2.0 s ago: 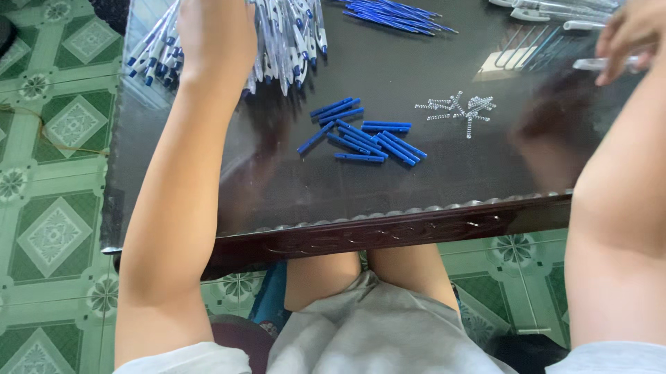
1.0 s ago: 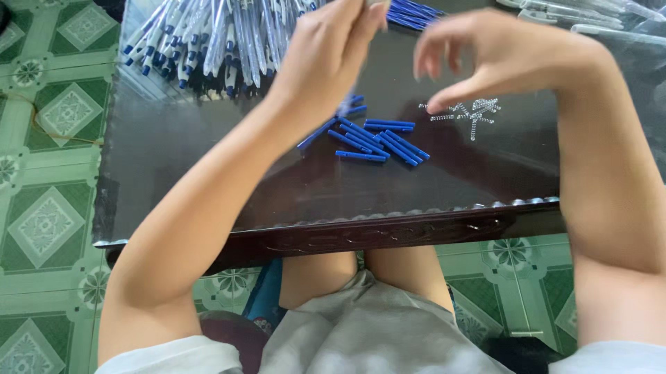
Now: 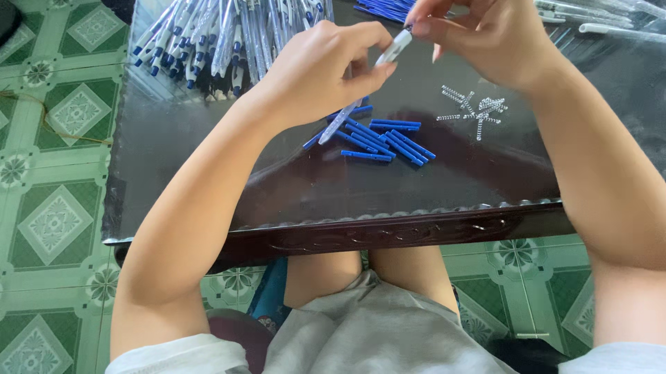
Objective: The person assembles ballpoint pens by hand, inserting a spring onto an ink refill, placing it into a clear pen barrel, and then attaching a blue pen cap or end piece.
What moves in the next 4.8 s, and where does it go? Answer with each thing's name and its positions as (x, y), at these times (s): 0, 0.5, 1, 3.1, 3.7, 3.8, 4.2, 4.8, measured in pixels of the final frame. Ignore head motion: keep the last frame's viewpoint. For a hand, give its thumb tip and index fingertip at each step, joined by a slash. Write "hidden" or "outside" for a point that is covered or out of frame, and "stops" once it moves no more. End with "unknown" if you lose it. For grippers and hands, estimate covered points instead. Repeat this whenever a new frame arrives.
clear pen barrel: (365, 84) (370, 81) (373, 72) (387, 37) (391, 35) (394, 33) (355, 76) (273, 115)
left hand: (388, 69)/(382, 64) (392, 61)/(381, 57) (392, 51)/(380, 49) (383, 48)/(374, 40) (386, 48)/(378, 36) (388, 47)/(383, 36) (403, 34)/(427, 4) (346, 20)/(344, 58)
right hand: (414, 28)/(420, 22) (414, 28)/(419, 15) (434, 2)/(437, 1) unknown

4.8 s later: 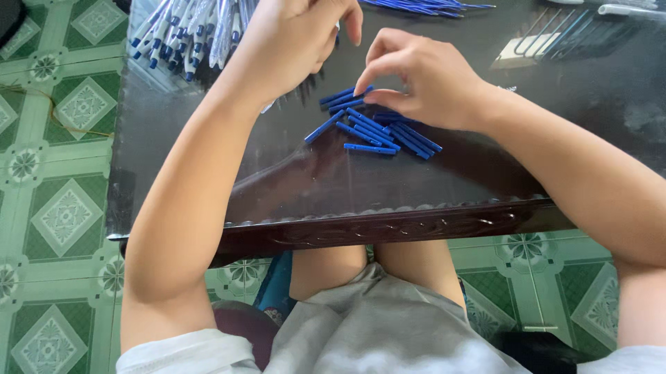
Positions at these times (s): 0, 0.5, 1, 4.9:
clear pen barrel: (271, 106) (313, 65) (359, 20) outside
blue ink refill: hidden hidden (393, 10) outside
blue pen end piece: (349, 105) (360, 68) outside hidden
left hand: (345, 2)/(343, 43) outside/(340, 29) (372, 20)/(372, 22) outside
right hand: (365, 100)/(360, 96) (389, 65)/(368, 57) outside unknown

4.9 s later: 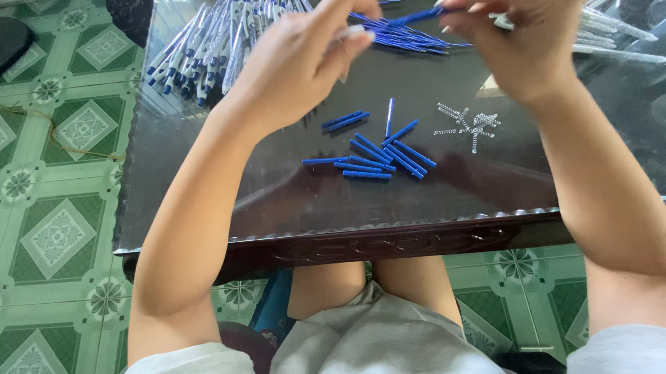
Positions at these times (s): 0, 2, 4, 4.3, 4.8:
clear pen barrel: (347, 34) (263, 164) hidden hidden hidden
clear pen barrel: hidden (467, 23) (440, 16) (456, 91) (387, 86)
left hand: (366, 39)/(372, 20) (317, 16)/(305, 17) (223, 6)/(224, 24) (373, 27)/(368, 32) (381, 92)/(371, 98)

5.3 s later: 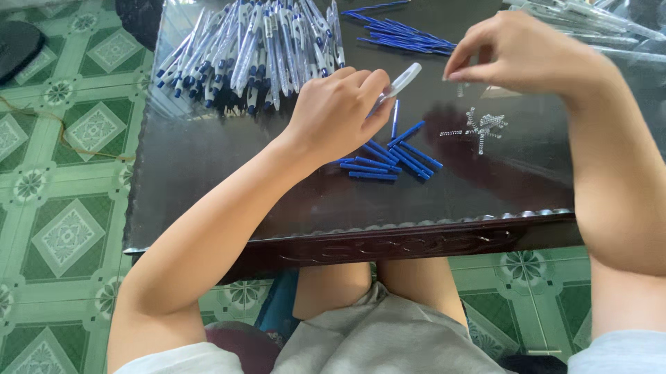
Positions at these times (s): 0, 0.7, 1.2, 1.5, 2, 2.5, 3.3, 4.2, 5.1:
clear pen barrel: (391, 89) (388, 90) (388, 92) (389, 92) (393, 89) (396, 79) (380, 67) (376, 75) (379, 82)
small metal spring: (460, 88) (466, 88) (454, 88) (465, 88) (427, 64) hidden hidden hidden hidden
blue ink refill: hidden hidden hidden hidden hidden hidden hidden (466, 23) (428, 48)
left hand: (388, 95)/(373, 96) (384, 95)/(371, 94) (386, 98)/(371, 97) (386, 98)/(370, 97) (388, 98)/(374, 95) (390, 93)/(377, 87) (384, 73)/(395, 72) (383, 86)/(369, 87) (397, 80)/(374, 99)
right hand: (452, 80)/(452, 83) (454, 82)/(468, 85) (450, 81)/(462, 98) (448, 72)/(451, 94) (426, 56)/(442, 48) (418, 46)/(419, 31) (437, 31)/(424, 20) outside/(480, 6) (451, 22)/(418, 45)

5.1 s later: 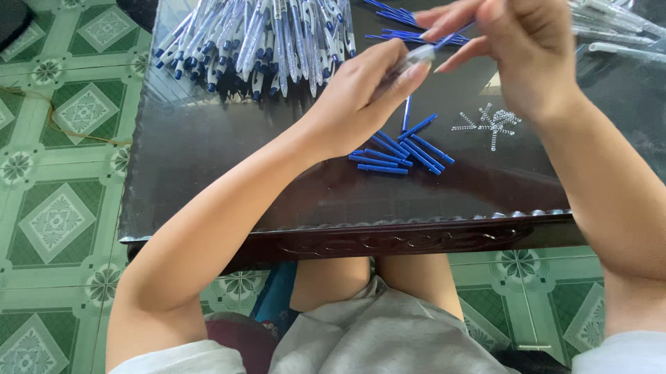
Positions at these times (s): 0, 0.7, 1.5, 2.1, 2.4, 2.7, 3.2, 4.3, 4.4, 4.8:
clear pen barrel: (401, 69) (381, 55) (390, 59) (382, 47) (395, 64) (367, 79) (352, 81) hidden hidden hidden
clear pen barrel: (630, 52) (630, 52) (630, 52) (630, 52) (630, 52) (630, 52) (630, 52) (630, 52) (625, 51) (603, 47)
blue ink refill: (454, 34) (415, 28) (422, 39) (414, 28) hidden hidden hidden hidden hidden hidden
blue pen end piece: (406, 113) (400, 119) (452, 11) (447, 10) (425, 52) (424, 61) (421, 74) hidden hidden hidden
left hand: (421, 67)/(392, 87) (401, 51)/(414, 35) (403, 61)/(420, 40) (397, 51)/(412, 30) (408, 68)/(418, 30) (392, 80)/(420, 30) (392, 69)/(399, 63) (314, 35)/(332, 6) (282, 32)/outside (264, 9)/outside
right hand: (482, 7)/(441, 32) (410, 112)/(406, 114) outside outside (434, 41)/(429, 44) (425, 57)/(431, 86) (413, 51)/(447, 96) unknown

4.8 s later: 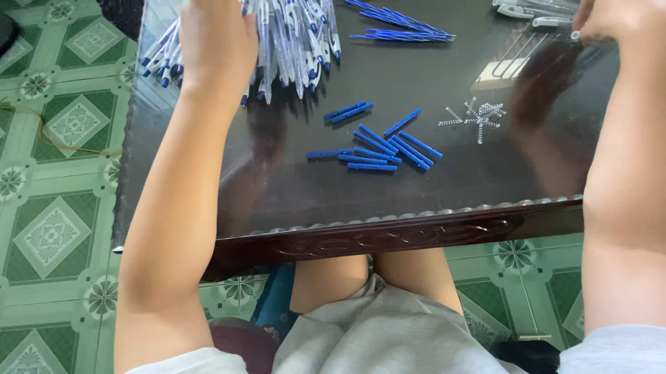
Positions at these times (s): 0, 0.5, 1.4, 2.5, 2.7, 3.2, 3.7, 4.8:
clear pen barrel: (579, 36) (458, 24) (376, 94) (368, 80) (366, 78) (331, 60) (332, 62) (347, 73)
small metal spring: (448, 123) (448, 123) (424, 118) (387, 71) hidden hidden hidden hidden
blue ink refill: hidden hidden hidden hidden hidden hidden (390, 48) (415, 16)
left hand: (246, 13)/outside (401, 66)/(381, 12) (370, 106)/(357, 105) (367, 94)/(361, 88) (366, 93)/(367, 79) (345, 65)/(339, 59) (350, 64)/(343, 60) (360, 79)/(358, 73)
right hand: (582, 41)/(575, 34) (452, 52)/(455, 33) (425, 122)/(433, 123) (391, 64)/(389, 61) (385, 70)/(380, 56) (426, 152)/(417, 131) (408, 46)/(412, 42) (414, 16)/(422, 13)

